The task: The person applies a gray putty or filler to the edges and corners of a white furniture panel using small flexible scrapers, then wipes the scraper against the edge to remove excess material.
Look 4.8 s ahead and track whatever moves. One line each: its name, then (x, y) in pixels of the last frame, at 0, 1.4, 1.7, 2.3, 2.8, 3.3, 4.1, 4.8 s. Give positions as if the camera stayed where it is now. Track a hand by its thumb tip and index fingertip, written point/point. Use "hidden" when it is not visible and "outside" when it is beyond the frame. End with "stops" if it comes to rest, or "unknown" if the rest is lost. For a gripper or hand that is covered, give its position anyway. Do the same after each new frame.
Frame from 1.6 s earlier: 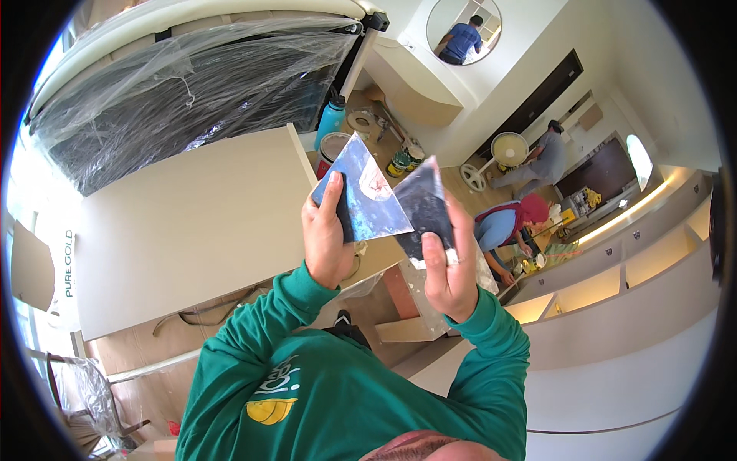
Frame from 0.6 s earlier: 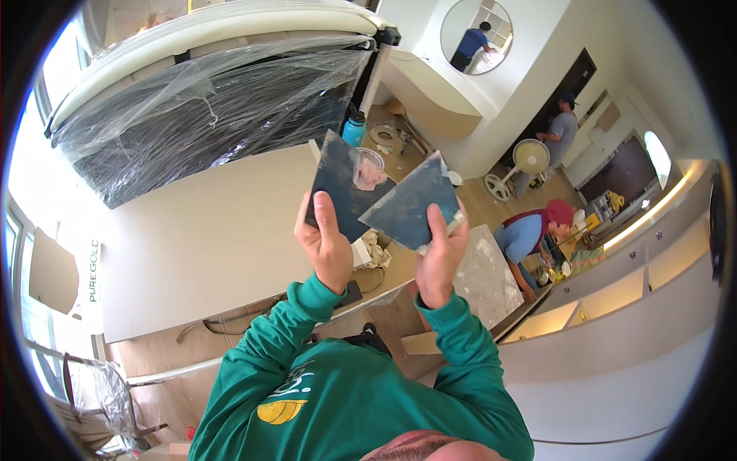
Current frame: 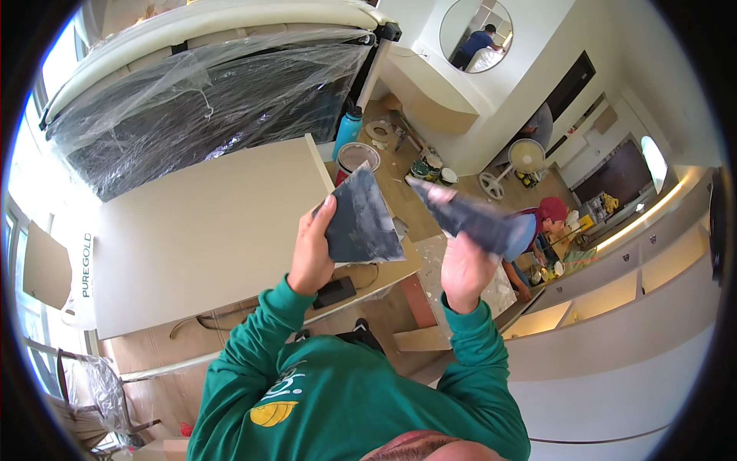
wide blue steel scraper: (362, 222) (359, 237) (358, 237) (367, 237) (387, 239) (391, 242) (381, 225) (408, 218)
dark steel scraper with black grip: (472, 219) (428, 200) (429, 196) (440, 187) (448, 205) (473, 205) (456, 185) (499, 223)
left hand: (331, 197)/(352, 199) (352, 208)/(359, 210) (354, 210)/(358, 211) (353, 205)/(365, 205) (385, 212)/(389, 217) (379, 202)/(396, 206) (378, 193)/(385, 200) (387, 193)/(398, 193)
right hand: (467, 234)/(474, 210) (445, 235)/(413, 221) (448, 229)/(415, 212) (456, 227)/(422, 210) (469, 242)/(440, 222) (482, 233)/(458, 213) (467, 221)/(439, 199) (498, 251)/(505, 215)

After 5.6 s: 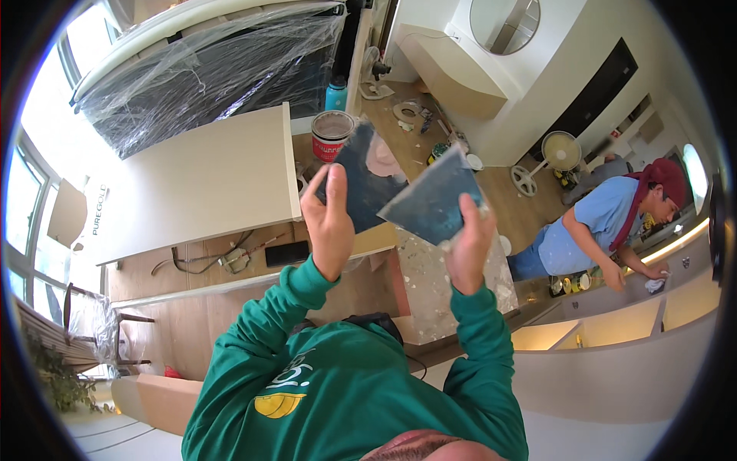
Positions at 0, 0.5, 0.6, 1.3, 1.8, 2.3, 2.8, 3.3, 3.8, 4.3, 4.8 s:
wide blue steel scraper: (364, 179) (333, 230) (316, 230) (263, 207) (273, 206) (242, 173) (240, 174) (240, 173) (241, 175) (241, 174) (287, 208)
dark steel scraper with black grip: (436, 199) (426, 186) (388, 212) (323, 171) (312, 169) (331, 202) (314, 197) (317, 194) (320, 209) (323, 220) (305, 187)
left hand: (331, 171)/(339, 170) (313, 208)/(326, 215) (294, 204)/(314, 210) (255, 186)/(269, 185) (263, 183)/(274, 181) (233, 159)/(238, 162) (230, 163)/(235, 164) (231, 164)/(236, 165) (231, 164)/(236, 165) (231, 164)/(237, 166) (280, 186)/(292, 193)
right hand: (471, 196)/(467, 186) (445, 196)/(438, 176) (405, 231)/(400, 205) (339, 192)/(307, 185) (334, 184)/(306, 186) (337, 209)/(326, 196) (328, 208)/(310, 197) (327, 208)/(309, 198) (326, 228)/(309, 217) (332, 237)/(314, 227) (319, 210)/(295, 192)

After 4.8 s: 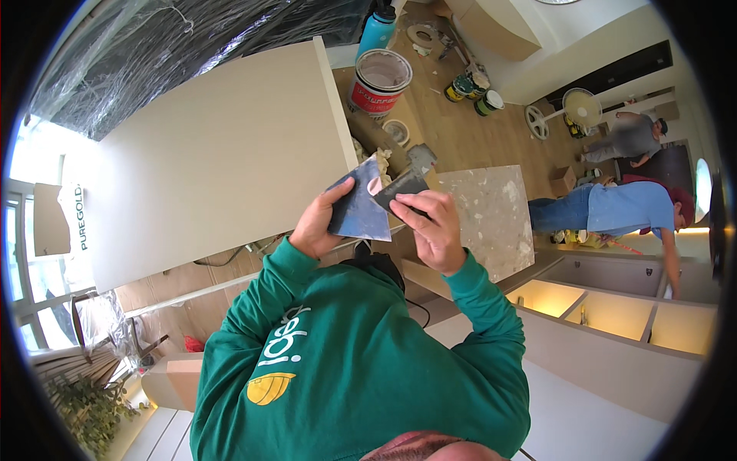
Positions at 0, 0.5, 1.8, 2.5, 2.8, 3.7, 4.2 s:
wide blue steel scraper: (360, 205) (353, 192) (284, 170) (284, 168) (285, 168) (341, 176) (341, 179)
dark steel scraper with black grip: (400, 191) (407, 177) (395, 205) (392, 164) (395, 166) (389, 156) (404, 145)
left hand: (349, 176)/(362, 180) (348, 163)/(354, 161) (266, 157)/(273, 155) (267, 156)/(273, 154) (267, 156)/(273, 153) (334, 152)/(345, 151) (337, 153)/(344, 150)
right hand: (416, 221)/(393, 204) (424, 206)/(394, 196) (402, 226)/(383, 215) (391, 187)/(370, 174) (399, 192)/(377, 180) (403, 184)/(378, 171) (420, 172)/(393, 164)

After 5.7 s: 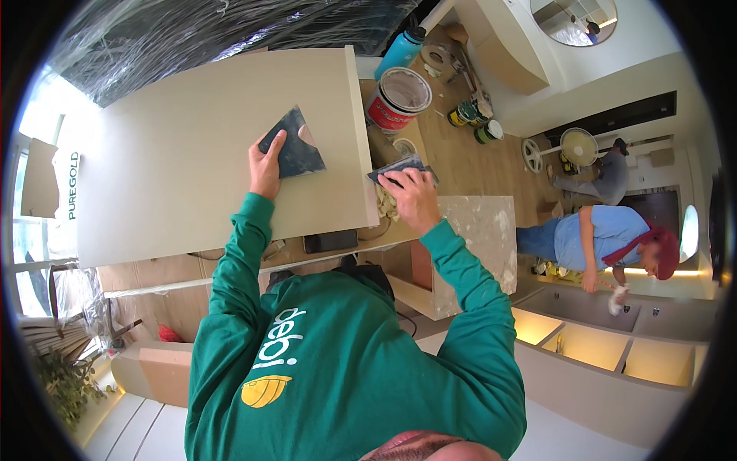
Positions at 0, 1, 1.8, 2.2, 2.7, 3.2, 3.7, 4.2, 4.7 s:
wide blue steel scraper: (294, 146) (293, 145) (297, 157) (351, 195) (257, 197) (256, 196) (258, 202) (256, 203) (253, 209)
dark steel scraper with black grip: (397, 171) (406, 180) (406, 220) (421, 195) (366, 262) (339, 262) (346, 261) (340, 246) (340, 217)
left hand: (282, 133)/(284, 131) (278, 132)/(275, 129) (288, 141)/(294, 140) (341, 161)/(352, 168) (247, 180)/(258, 179) (247, 181)/(258, 180) (248, 182)/(258, 182) (243, 185)/(254, 183) (238, 188)/(250, 187)
right hand: (398, 193)/(382, 178) (402, 201)/(387, 190) (409, 236)/(394, 223) (422, 222)/(417, 200) (372, 253)/(361, 247) (345, 249)/(332, 252) (349, 248)/(341, 247) (345, 235)/(334, 236) (346, 202)/(333, 205)

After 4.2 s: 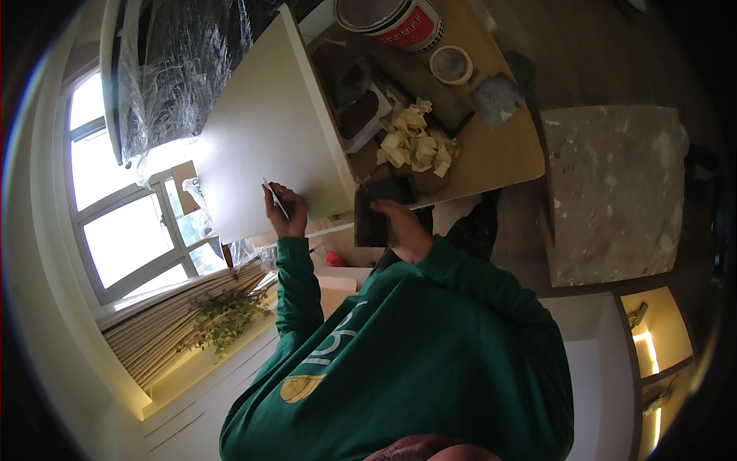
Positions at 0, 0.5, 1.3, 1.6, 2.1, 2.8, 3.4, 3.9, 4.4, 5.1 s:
wide blue steel scraper: (276, 198) (281, 200) (355, 198) (307, 212) (281, 202) (270, 93) (274, 69) (266, 72) stops
dark steel scraper with black grip: (371, 216) (366, 184) (312, 187) (297, 194) (227, 204) (416, 132) (329, 156) (340, 153) (338, 153) (330, 135)
left hand: (261, 189)/(267, 186) (264, 189)/(271, 186) (309, 168)/(337, 161) (267, 185)/(296, 176) (242, 178)/(275, 163) (254, 89)/(264, 80) (255, 60)/(269, 49) stops
right hand: (374, 203)/(367, 203) (368, 167)/(360, 171) (367, 211)/(306, 197) (364, 229)/(286, 219) (275, 248)/(238, 235) (421, 123)/(417, 111) (337, 189)/(329, 157) (339, 178)/(340, 151) (337, 179)/(338, 151) (331, 162)/(329, 132)

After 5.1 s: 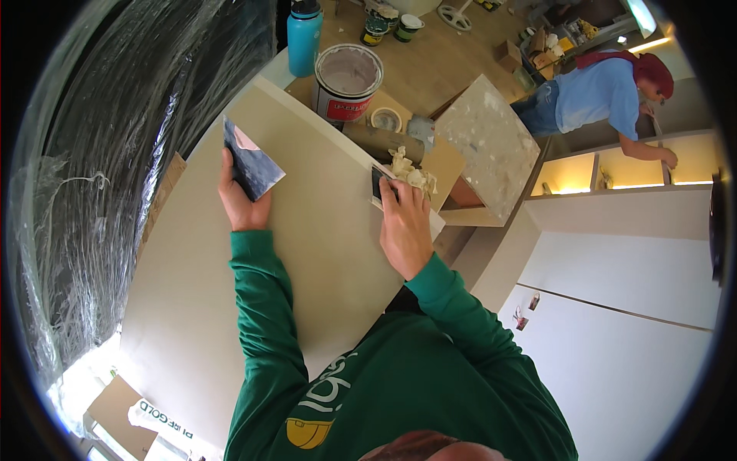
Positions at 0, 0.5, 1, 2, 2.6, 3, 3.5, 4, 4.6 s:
wide blue steel scraper: (250, 163) (253, 162) (254, 160) (254, 159) (302, 170) (301, 172) (229, 159) (223, 165) (221, 164)
dark steel scraper with black grip: (383, 186) (376, 173) (369, 161) (342, 146) (357, 124) (337, 129) (342, 148) (335, 142) (329, 141)
left hand: (225, 151)/(242, 135) (226, 150)/(244, 134) (227, 151)/(244, 135) (226, 150)/(245, 134) (279, 144)/(289, 136) (277, 144)/(289, 137) (202, 154)/(215, 140) (201, 157)/(213, 142) (198, 158)/(212, 143)
right hand: (393, 212)/(385, 181) (386, 200)/(379, 168) (376, 189)/(370, 159) (353, 174)/(347, 144) (395, 135)/(361, 144) (373, 135)/(343, 145) (361, 178)/(347, 145) (340, 171)/(338, 140) (334, 170)/(334, 139)

